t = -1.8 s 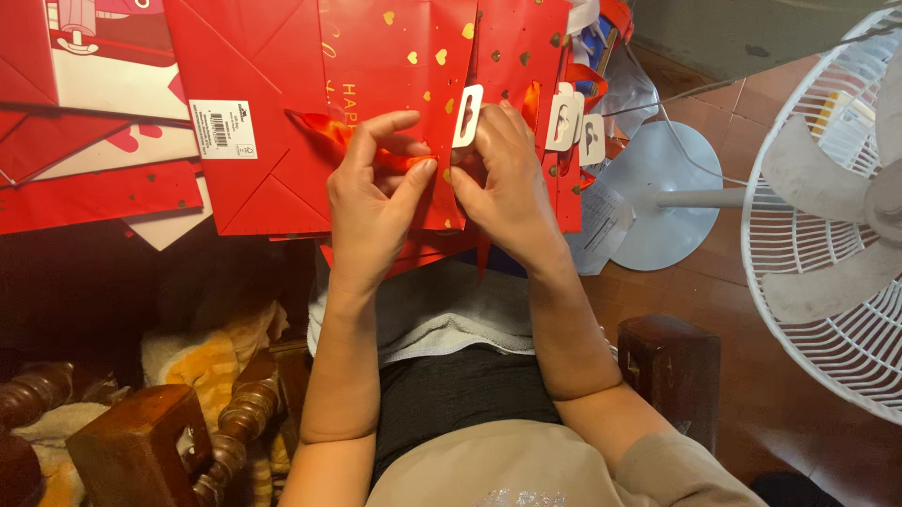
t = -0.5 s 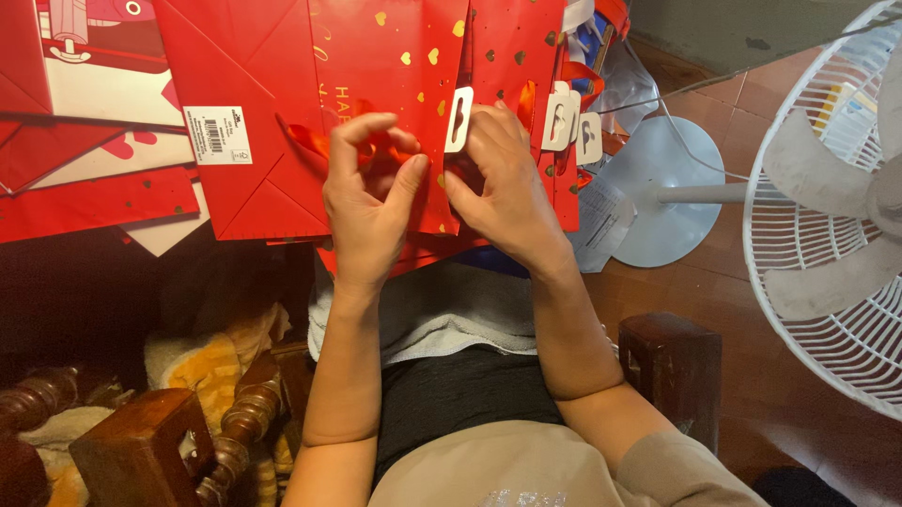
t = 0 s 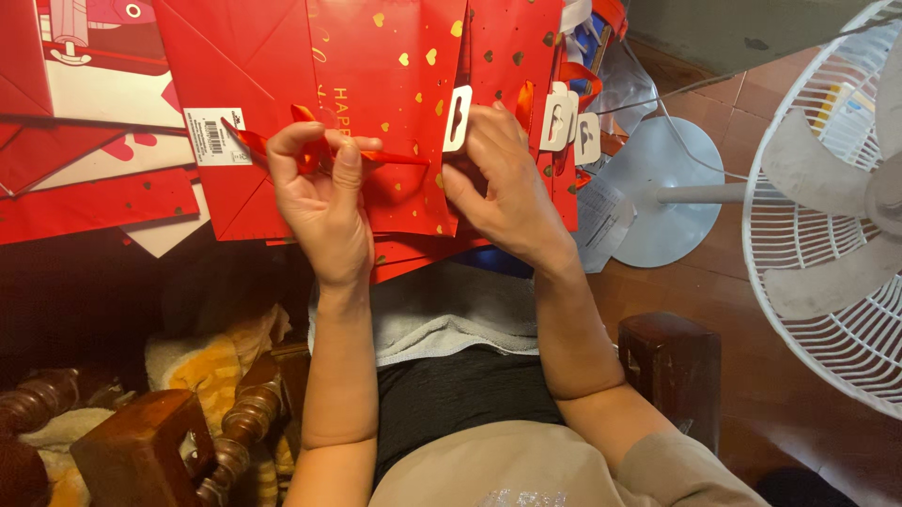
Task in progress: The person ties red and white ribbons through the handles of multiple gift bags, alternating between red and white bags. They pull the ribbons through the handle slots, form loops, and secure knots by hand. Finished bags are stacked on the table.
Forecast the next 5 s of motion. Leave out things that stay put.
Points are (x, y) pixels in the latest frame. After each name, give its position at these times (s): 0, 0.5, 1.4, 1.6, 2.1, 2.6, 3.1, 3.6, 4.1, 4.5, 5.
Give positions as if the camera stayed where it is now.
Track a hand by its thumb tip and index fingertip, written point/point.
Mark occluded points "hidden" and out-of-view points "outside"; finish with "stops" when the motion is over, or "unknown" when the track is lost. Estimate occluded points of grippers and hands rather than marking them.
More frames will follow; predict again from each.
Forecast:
red ribbon: (324, 152) (352, 202) (316, 305) (360, 293) (417, 205) (410, 217) (396, 198) (374, 156) (383, 156) (394, 117) (394, 84)
left hand: (356, 146)/(322, 127) (365, 206)/(332, 174) (218, 375)/(207, 359) (262, 287)/(281, 293) (414, 96)/(411, 102) (417, 79)/(417, 88) (382, 55)/(396, 51) (378, 65)/(391, 50) (386, 68)/(396, 55) (383, 71)/(386, 53) (370, 80)/(365, 39)
right hand: (451, 172)/(444, 145) (446, 165)/(444, 135) (450, 163)/(462, 114) (458, 165)/(469, 84) (454, 167)/(463, 72) (459, 169)/(446, 88) (465, 115)/(448, 54) (454, 89)/(457, 69) (463, 94)/(452, 63) (486, 55)/(485, 53) (504, 48)/(502, 46)

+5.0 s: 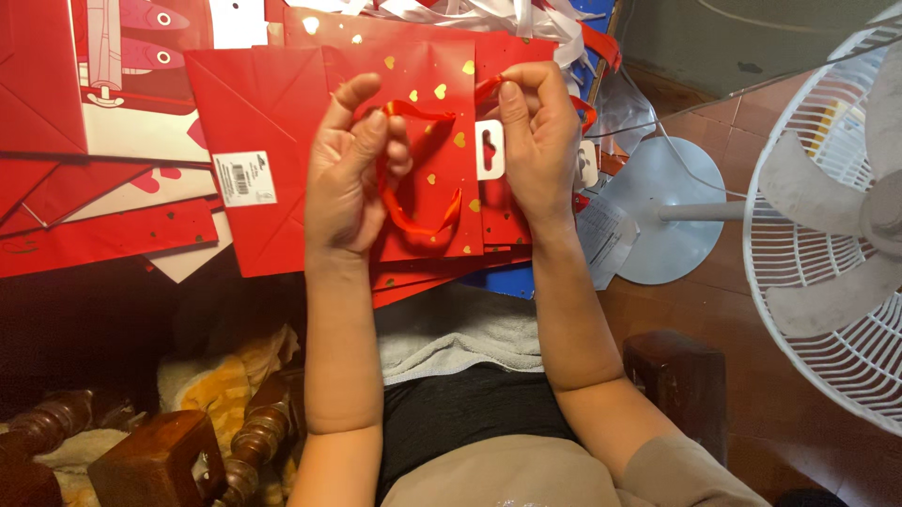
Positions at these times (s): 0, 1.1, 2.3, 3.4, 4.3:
red Valentine's gift bag with gold hearts: (338, 152) (336, 154) (342, 164) (361, 188) (319, 182)
red ribbon: (402, 120) (442, 120) (487, 108) hidden hidden
left hand: (380, 118)/(375, 80) (401, 123)/(398, 88) (447, 190)/(433, 131) (442, 272)/(455, 238) (473, 184)/(425, 122)
right hand: (505, 85)/(504, 83) (625, 95)/(614, 74) (520, 136)/(541, 68) (465, 203)/(463, 164) (520, 170)/(531, 133)

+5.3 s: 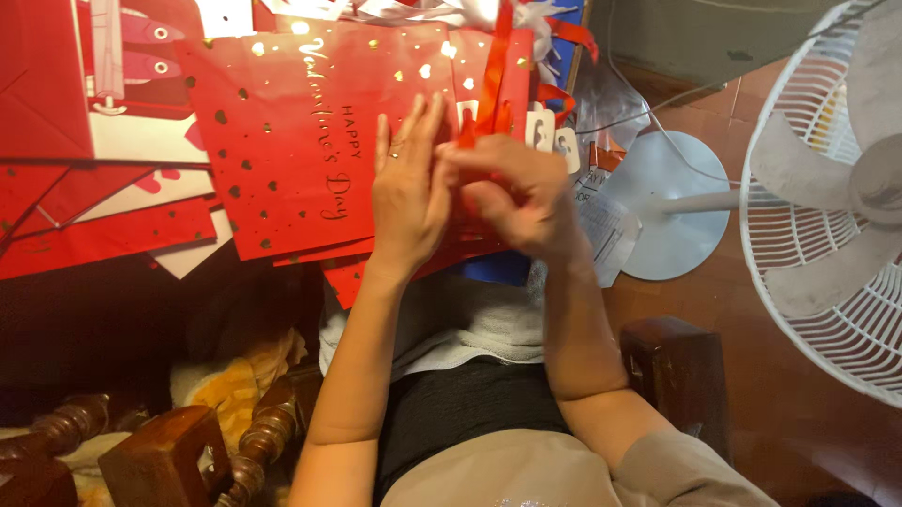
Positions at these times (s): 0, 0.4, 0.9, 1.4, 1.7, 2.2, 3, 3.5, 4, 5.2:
red ribbon: (496, 70) (497, 83) (498, 89) (500, 81) (505, 81) (498, 89) (508, 85) (505, 92) (507, 95) (393, 177)
left hand: (456, 159)/(436, 102) (421, 143)/(431, 132) (440, 173)/(454, 131) (441, 176)/(432, 128) (463, 165)/(406, 96) (417, 165)/(416, 137) (411, 183)/(409, 186) (409, 188)/(405, 189) (398, 180)/(400, 175) (405, 178)/(404, 172)
right hand: (473, 189)/(454, 159) (446, 190)/(441, 190) (446, 166)/(447, 170) (456, 164)/(455, 163) (499, 136)/(489, 137) (494, 137)/(495, 128) (430, 187)/(432, 177) (434, 188)/(441, 180) (426, 192)/(435, 175) (438, 184)/(437, 172)

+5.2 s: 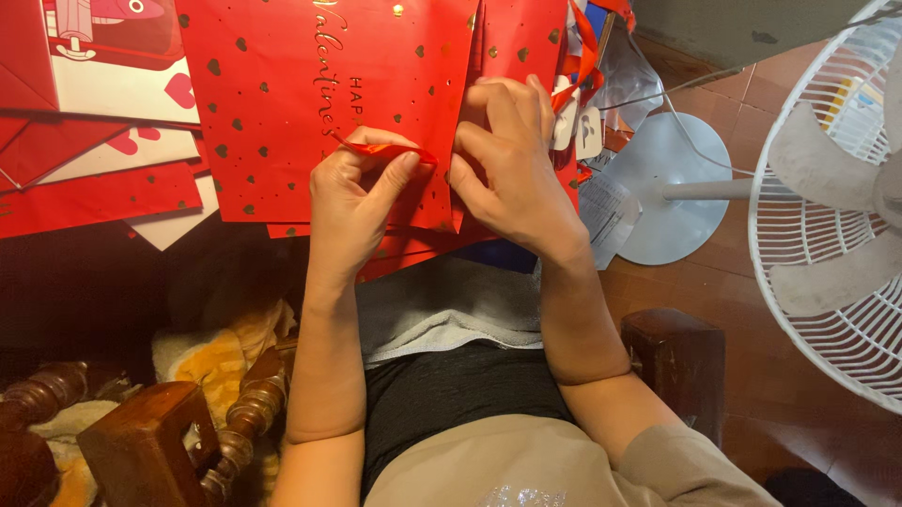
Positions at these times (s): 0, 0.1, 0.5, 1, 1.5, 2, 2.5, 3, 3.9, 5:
red ribbon: (402, 152) (402, 152) (404, 153) (361, 143) (349, 160) (251, 185) (369, 222) (416, 188) (420, 176) (424, 108)
left hand: (415, 155)/(415, 148) (414, 153)/(413, 149) (401, 150)/(399, 151) (280, 120)/(319, 122) (268, 127)/(287, 128) (20, 230)/(49, 208) (322, 88)/(321, 73) (424, 72)/(421, 74) (428, 77)/(422, 87) (393, 76)/(396, 56)
right hand: (450, 163)/(450, 149) (452, 168)/(459, 154) (461, 166)/(472, 162) (468, 169)/(475, 159) (463, 150)/(476, 133) (469, 137)/(485, 145) (462, 142)/(480, 145) (461, 148)/(468, 89) (452, 98)/(448, 69) (561, 54)/(558, 39)

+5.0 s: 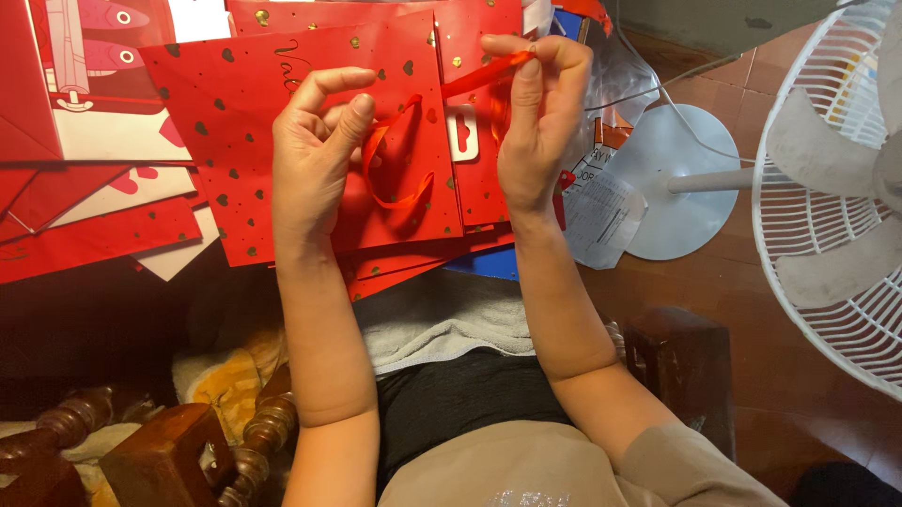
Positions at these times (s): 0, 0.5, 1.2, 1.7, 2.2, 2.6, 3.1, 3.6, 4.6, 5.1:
red Valentine's gift bag with gold hearts: (307, 141) (305, 149) (309, 152) (309, 152) (311, 156) (309, 163) (279, 173) (297, 192) (348, 129) (376, 114)
red ribbon: (402, 127) (402, 106) (408, 121) (400, 123) (467, 95) (447, 120) (403, 172) hidden hidden hidden
white and red gift bag with fish print: (77, 70) (77, 70) (77, 70) (77, 70) (77, 70) (77, 70) (77, 70) (77, 70) (77, 70) (50, 70)
left hand: (368, 98)/(372, 78) (284, 97)/(301, 65) (345, 102)/(366, 79) (368, 104)/(383, 83) (411, 123)/(409, 105) (434, 151)/(404, 96) (384, 207)/(366, 148) (376, 214)/(376, 163) (389, 132)/(381, 83) (227, 141)/(180, 80)
right hand: (531, 63)/(528, 49) (536, 66)/(527, 65) (466, 107)/(483, 50) (449, 105)/(458, 97) (525, 73)/(527, 65) (484, 125)/(486, 108) (394, 203)/(368, 178) (427, 223)/(414, 169) (371, 142)/(358, 74) (385, 159)/(385, 84)

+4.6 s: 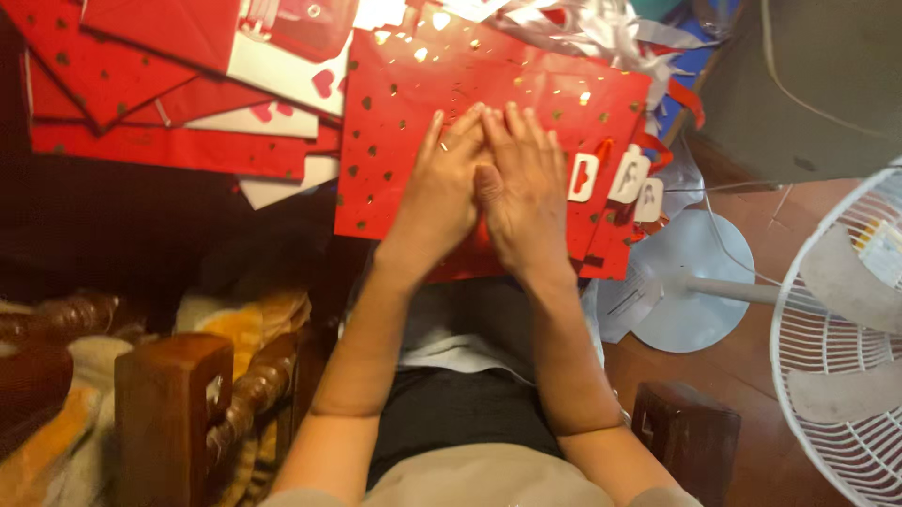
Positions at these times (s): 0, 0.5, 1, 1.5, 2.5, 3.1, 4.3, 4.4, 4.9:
red Valentine's gift bag with gold hearts: (454, 148) (478, 143) (481, 147) (487, 244) stops
white and red gift bag with fish print: (254, 28) (252, 22) outside (411, 89) (409, 107) (418, 113) (411, 110) stops
white ribbon: hidden hidden hidden hidden (610, 22) (530, 125) (491, 191) (504, 192) (499, 233)
left hand: (491, 162)/(502, 119) (345, 123)/(333, 62) (347, 59)/(349, 29) (471, 190)/(455, 180) (473, 156)/(465, 150) (527, 157)/(539, 148) (412, 156)/(427, 144) (404, 155)/(421, 141) (380, 201)/(415, 190)
right hand: (479, 164)/(489, 106) (478, 183)/(504, 122) (479, 188)/(503, 127) (489, 194)/(514, 139) (613, 22)/(637, 2) (532, 163)/(536, 139) (622, 228)/(619, 221) (656, 219)/(655, 215) (725, 210)/(722, 197)

